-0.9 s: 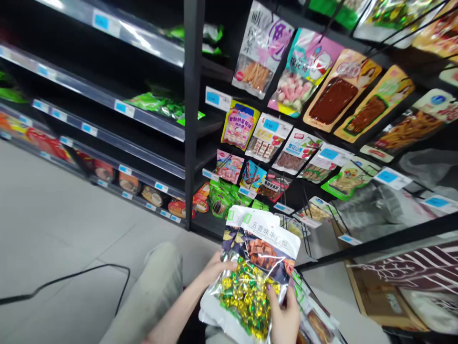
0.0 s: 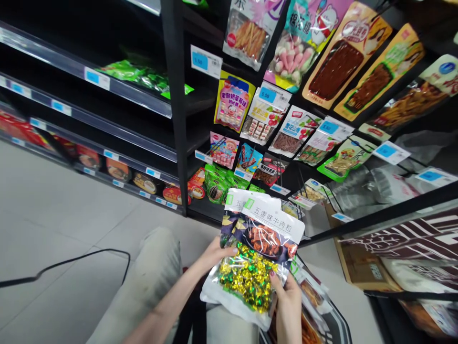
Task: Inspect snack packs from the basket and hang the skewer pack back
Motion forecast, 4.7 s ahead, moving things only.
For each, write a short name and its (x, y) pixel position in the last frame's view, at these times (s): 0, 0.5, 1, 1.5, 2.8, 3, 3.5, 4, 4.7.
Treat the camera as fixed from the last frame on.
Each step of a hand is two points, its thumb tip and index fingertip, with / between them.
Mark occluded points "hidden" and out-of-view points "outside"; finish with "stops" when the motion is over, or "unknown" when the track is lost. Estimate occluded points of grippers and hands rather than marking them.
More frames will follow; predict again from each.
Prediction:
beef cube snack pack with gold and green wrappers: (254, 263) (251, 262) (250, 260) (253, 261) (331, 295) (328, 300) (307, 298) stops
left hand: (238, 251)/(240, 241) (229, 235)/(234, 243) (230, 234)/(236, 244) (231, 237)/(237, 235) (233, 252)/(235, 239) stops
right hand: (272, 274)/(272, 267) (274, 266)/(275, 256) (263, 268)/(275, 252) (264, 266)/(271, 253) (286, 273)/(287, 277) (293, 292)/(298, 291) (277, 281)/(281, 284) (277, 278)/(280, 281) (279, 283)/(282, 286)

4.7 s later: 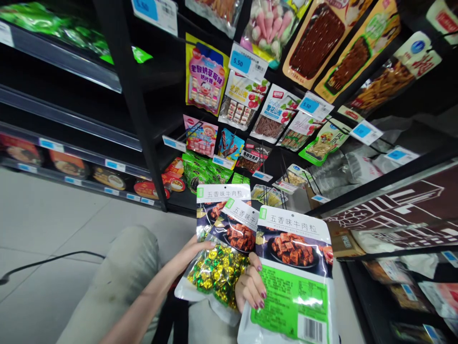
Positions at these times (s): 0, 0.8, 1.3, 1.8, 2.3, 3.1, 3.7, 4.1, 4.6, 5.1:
beef cube snack pack with gold and green wrappers: (290, 280) (351, 295) (308, 267) (293, 276) (298, 284) hidden hidden hidden hidden hidden
beef cube snack pack with gold and green wrappers: (227, 260) (228, 262) (229, 262) (230, 261) (230, 262) (229, 260) (230, 263) (232, 263) (222, 246) (164, 202)
beef cube snack pack with gold and green wrappers: (209, 237) (208, 235) (208, 234) (208, 234) (208, 234) (207, 233) (207, 236) (208, 235) (192, 229) (112, 191)
left hand: (216, 243)/(218, 233) (214, 244)/(216, 233) (216, 244)/(217, 234) (216, 244)/(216, 234) (216, 245)/(216, 236) (214, 245)/(216, 232) (216, 245)/(217, 233) (217, 244)/(218, 233) (201, 226)/(204, 220) (128, 193)/(136, 188)
right hand: (261, 270)/(264, 272) (337, 284)/(332, 285) (335, 279)/(333, 284) (306, 279)/(306, 270) (313, 292)/(308, 288) (290, 287)/(284, 278) (287, 287)/(286, 271) (272, 267)/(271, 262) (241, 241)/(243, 228) (188, 190)/(190, 183)

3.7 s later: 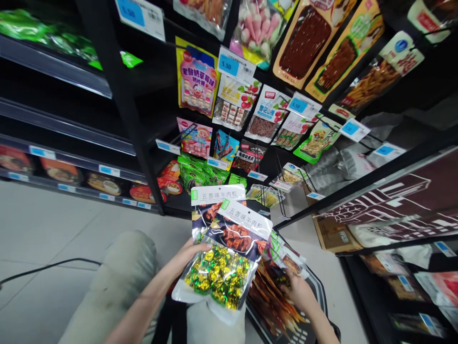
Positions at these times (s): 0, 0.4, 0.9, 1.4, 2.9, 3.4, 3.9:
beef cube snack pack with gold and green wrappers: (227, 263) (228, 262) (218, 246) (159, 205) (213, 212) (227, 207) (223, 228)
beef cube snack pack with gold and green wrappers: (203, 237) (204, 236) (188, 231) (104, 196) (151, 213) (151, 213) (153, 216)
left hand: (212, 245)/(213, 234) (212, 245)/(214, 233) (197, 228)/(200, 221) (121, 198)/(129, 193) (132, 210)/(142, 214) (132, 209)/(143, 214) (136, 216)/(144, 220)
right hand: (285, 284)/(283, 268) (268, 265)/(267, 260) (237, 240)/(239, 228) (183, 193)/(184, 186) (196, 201)/(193, 204) (198, 201)/(201, 206) (252, 209)/(244, 211)

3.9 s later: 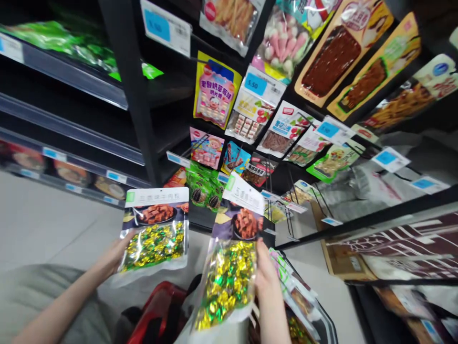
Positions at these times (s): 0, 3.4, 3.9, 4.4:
beef cube snack pack with gold and green wrappers: (230, 263) (291, 326) hidden hidden
beef cube snack pack with gold and green wrappers: (154, 234) (157, 238) (159, 235) (164, 239)
left hand: (136, 234)/(145, 238) (140, 237)/(145, 244) (139, 232)/(149, 237) (143, 234)/(154, 240)
right hand: (266, 242)/(255, 241) (307, 338)/(305, 323) (248, 277)/(252, 259) (178, 245)/(183, 242)

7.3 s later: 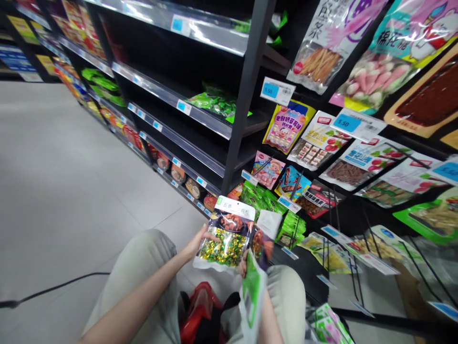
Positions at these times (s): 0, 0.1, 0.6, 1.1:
beef cube snack pack with gold and green wrappers: (258, 275) (276, 276) (291, 279) (295, 297)
right hand: (252, 252)/(244, 258) (257, 256)/(249, 263) (260, 254)/(255, 264) (331, 291)/(319, 287)

